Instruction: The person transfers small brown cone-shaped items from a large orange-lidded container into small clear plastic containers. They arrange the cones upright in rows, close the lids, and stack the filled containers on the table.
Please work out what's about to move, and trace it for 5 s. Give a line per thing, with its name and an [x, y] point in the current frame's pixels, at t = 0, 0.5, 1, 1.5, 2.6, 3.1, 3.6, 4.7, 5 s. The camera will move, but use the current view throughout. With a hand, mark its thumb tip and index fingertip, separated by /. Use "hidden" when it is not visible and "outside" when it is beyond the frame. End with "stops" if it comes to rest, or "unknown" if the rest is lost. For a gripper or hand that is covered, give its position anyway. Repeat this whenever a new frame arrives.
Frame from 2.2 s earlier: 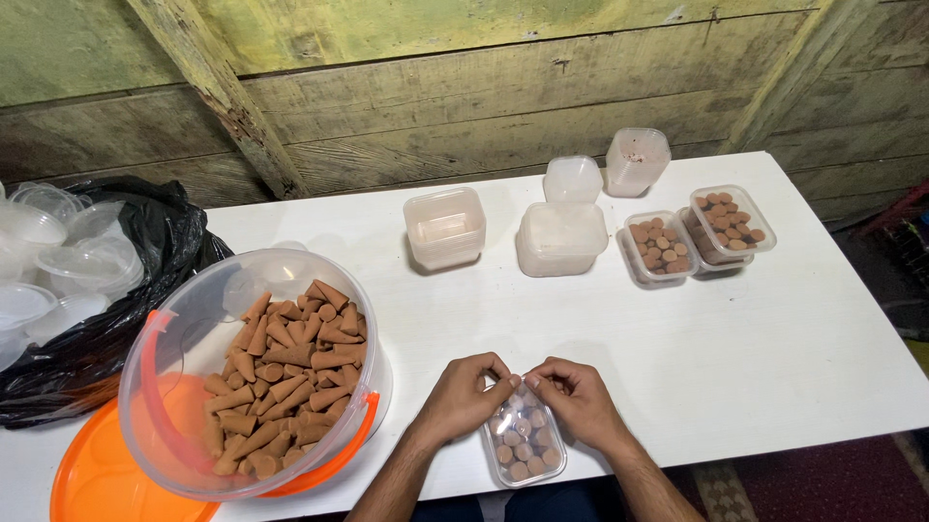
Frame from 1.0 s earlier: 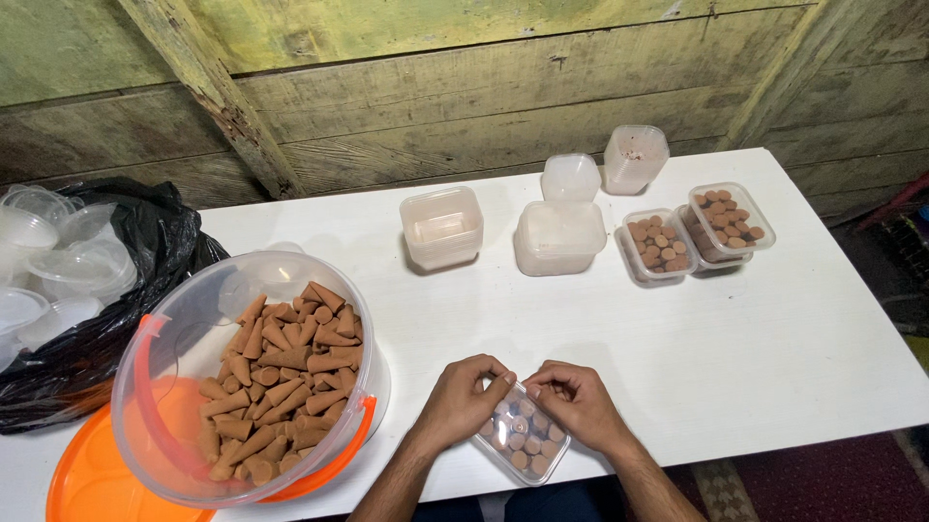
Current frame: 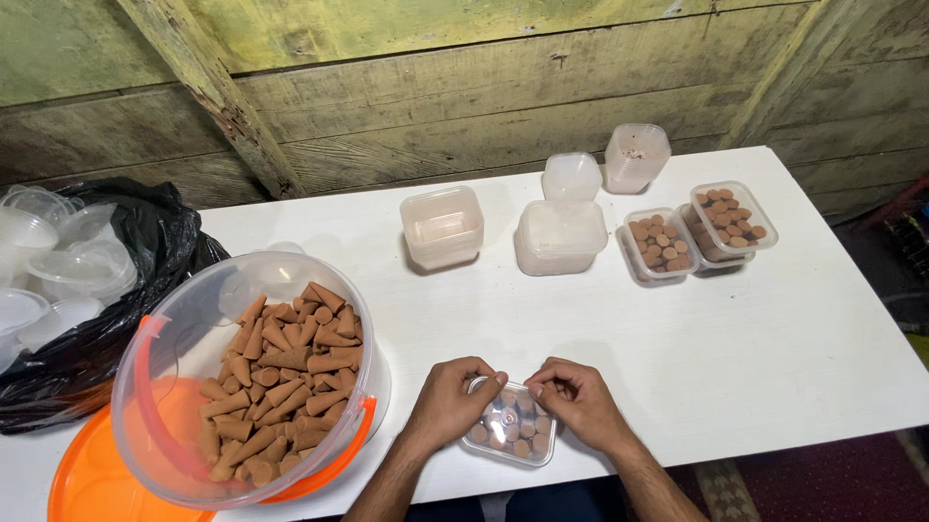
lidded clear container filled with cones: [511, 425] [513, 401] [511, 386] [530, 368] [674, 240] [676, 231] stops
left hand: [504, 375]/[497, 392] [496, 388]/[481, 341] [488, 365]/[460, 327] [517, 408]/[497, 357] [676, 276]/[663, 243] [678, 273]/[674, 240] [680, 287]/[635, 244] [660, 374]/[623, 310] [582, 433]/[575, 381]
right hand: [531, 386]/[525, 394] [542, 373]/[533, 377] [542, 379]/[546, 349] [549, 404]/[550, 379] [681, 279]/[714, 262] [687, 270]/[710, 257] [683, 284]/[709, 269] [713, 279]/[754, 263] [731, 284]/[776, 267]

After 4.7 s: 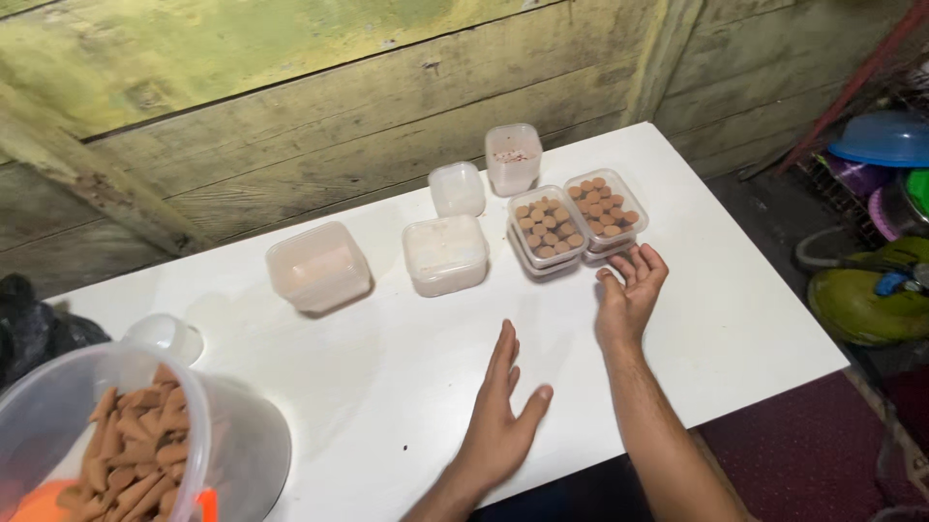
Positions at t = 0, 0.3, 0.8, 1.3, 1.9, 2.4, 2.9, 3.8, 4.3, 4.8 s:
stack of empty clear containers: [319, 268] [319, 268] [319, 268] [329, 279] [329, 301] stops
left hand: [543, 388]/[505, 326] [472, 464]/[462, 411] [342, 380]/[341, 359] [347, 372]/[342, 356] [350, 363]/[342, 348] [345, 369]/[341, 355] [336, 372]/[333, 358] [341, 372]/[340, 363] stops
right hand: [606, 271]/[642, 249] [620, 275]/[656, 252] [350, 301]/[343, 277] [352, 297]/[341, 291] [355, 323]/[341, 312] [359, 327]/[346, 317] [359, 322]/[344, 313] [351, 331]/[334, 312] [405, 357]/[416, 312] [400, 377]/[421, 330]

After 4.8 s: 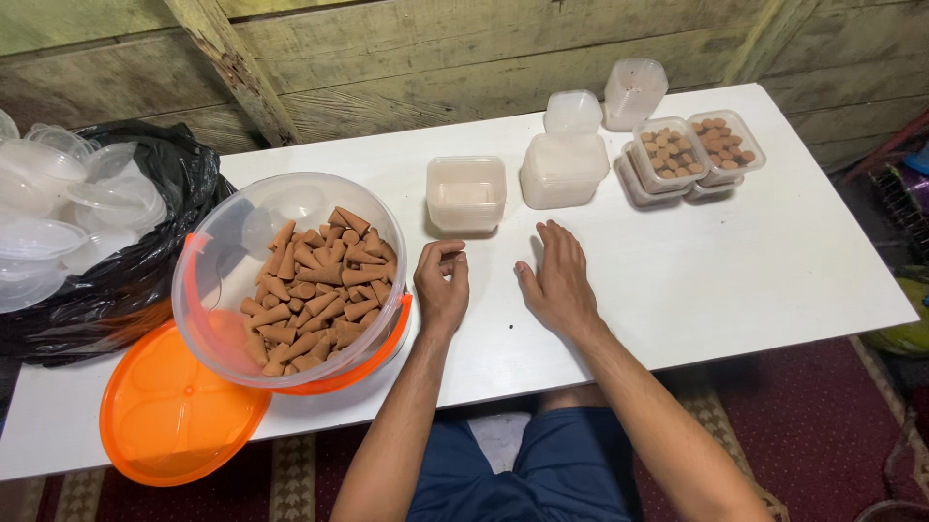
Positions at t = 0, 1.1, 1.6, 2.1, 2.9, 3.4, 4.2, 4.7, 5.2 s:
stack of empty clear containers: [466, 194] [466, 194] [466, 194] [466, 194] [470, 186] [478, 209] [483, 212] stops
left hand: [459, 260]/[464, 249] [462, 261]/[467, 249] [463, 261]/[469, 250] [464, 260]/[470, 250] [466, 214]/[421, 188] [491, 229]/[432, 181] [492, 233]/[434, 186] [495, 235]/[434, 184] [494, 231]/[445, 181]
right hand: [520, 263]/[539, 227] [520, 270]/[536, 237] [517, 271]/[535, 239] [519, 270]/[536, 238] [476, 208]/[491, 197] [490, 232]/[496, 194] [496, 225]/[500, 197] [497, 222]/[506, 188] [497, 222]/[508, 185]

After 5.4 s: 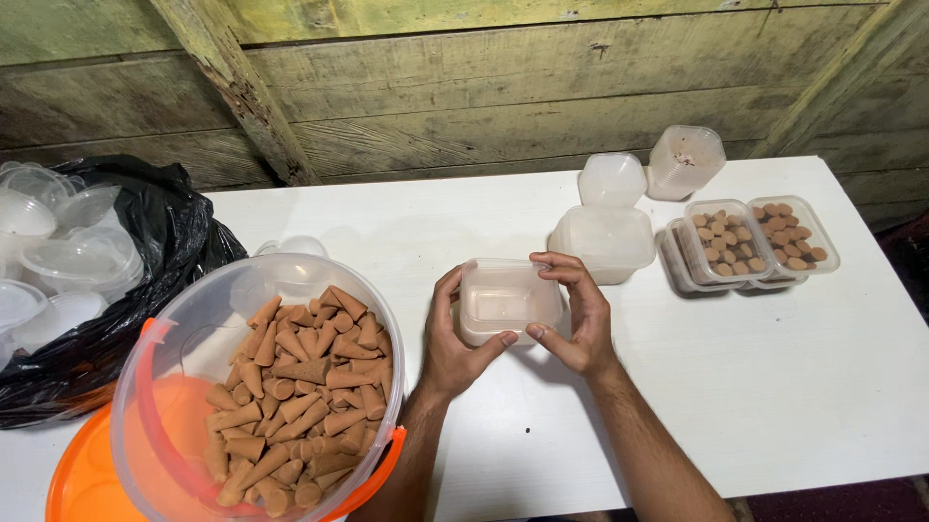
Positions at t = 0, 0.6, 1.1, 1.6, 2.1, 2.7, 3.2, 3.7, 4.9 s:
stack of empty clear containers: [509, 302] [524, 396] [521, 405] [518, 399] [521, 371] [519, 365] [517, 347] [496, 259] [493, 258]
single clear plastic container: hidden [527, 391] [524, 400] [539, 392] [567, 462] [533, 459] [532, 458] [532, 458] [521, 422]
left hand: [519, 338]/[468, 264] [530, 439]/[489, 354] [520, 453]/[484, 362] [523, 445]/[477, 351] [506, 412]/[470, 337] [494, 397]/[466, 335] [493, 381]/[467, 341] [473, 294]/[449, 273] [489, 389]/[490, 376]
right hand: [525, 326]/[539, 278] [550, 440]/[539, 369] [545, 451]/[544, 381] [559, 441]/[564, 373] [597, 519]/[601, 458] [558, 506]/[585, 474] [547, 416]/[571, 347] [518, 303]/[541, 240] [533, 460]/[544, 368]

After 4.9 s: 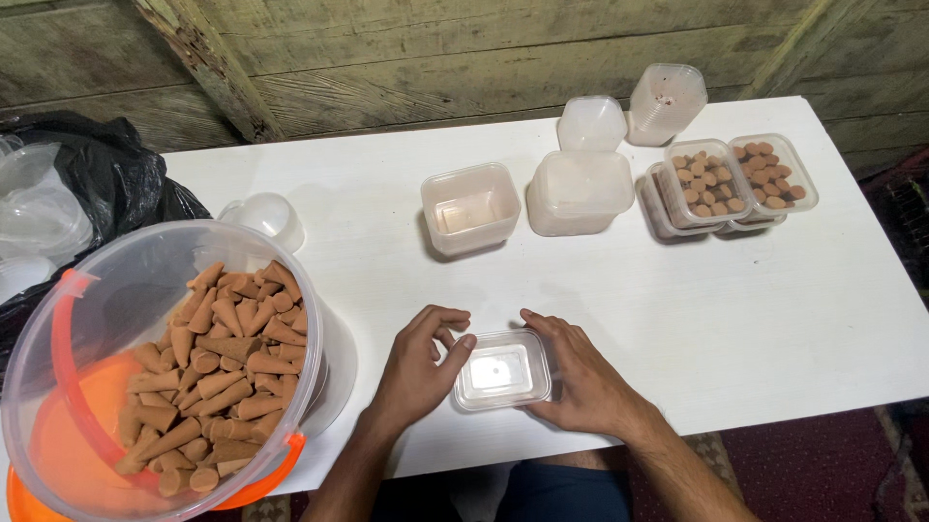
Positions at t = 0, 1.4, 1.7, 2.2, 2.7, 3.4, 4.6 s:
large clear bucket of cones with orange handle: [171, 370] [126, 392] [225, 372] stops
left hand: [468, 339]/[469, 327] [129, 368]/[174, 323] [147, 328]/[189, 294] [127, 351]/[166, 273] [106, 337]/[144, 270] [98, 326]/[136, 267] [234, 361]/[196, 249]
right hand: [514, 406]/[522, 316] [301, 375]/[286, 380] [374, 359]/[343, 367] [311, 338]/[310, 324] [278, 313]/[273, 292] [259, 324]/[253, 326] [231, 319]/[232, 318]

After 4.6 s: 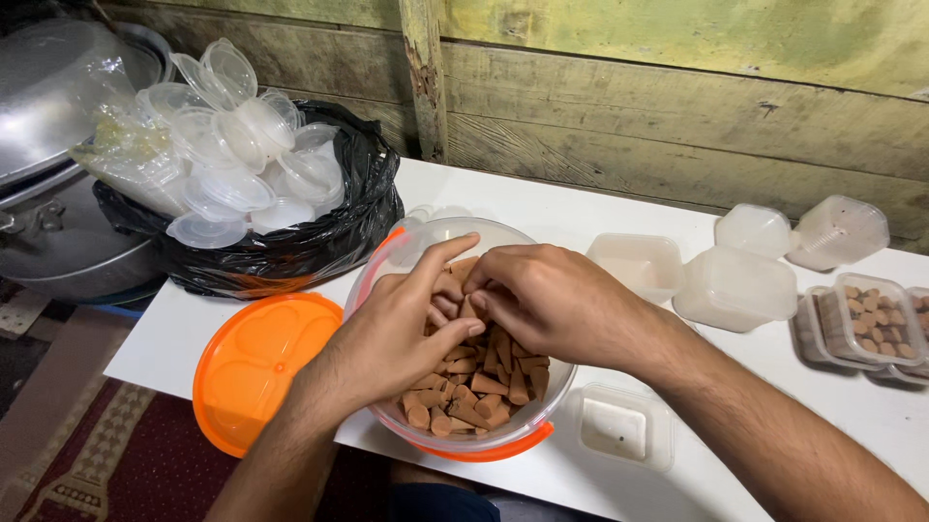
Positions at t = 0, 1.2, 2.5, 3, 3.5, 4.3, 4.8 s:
single clear plastic container: [626, 426] [626, 426] [626, 426] [612, 437] stops
small brown cone: [469, 309] [679, 476] [619, 425] [607, 420] [595, 414] stops
left hand: [469, 330]/[477, 238] [691, 495]/[692, 423] [622, 452]/[629, 374] [617, 494]/[596, 371] [617, 479]/[586, 368] stops
right hand: [482, 297]/[475, 297] [691, 345]/[679, 334] [639, 440]/[625, 431] [609, 423]/[619, 423] [607, 417]/[602, 410] stops

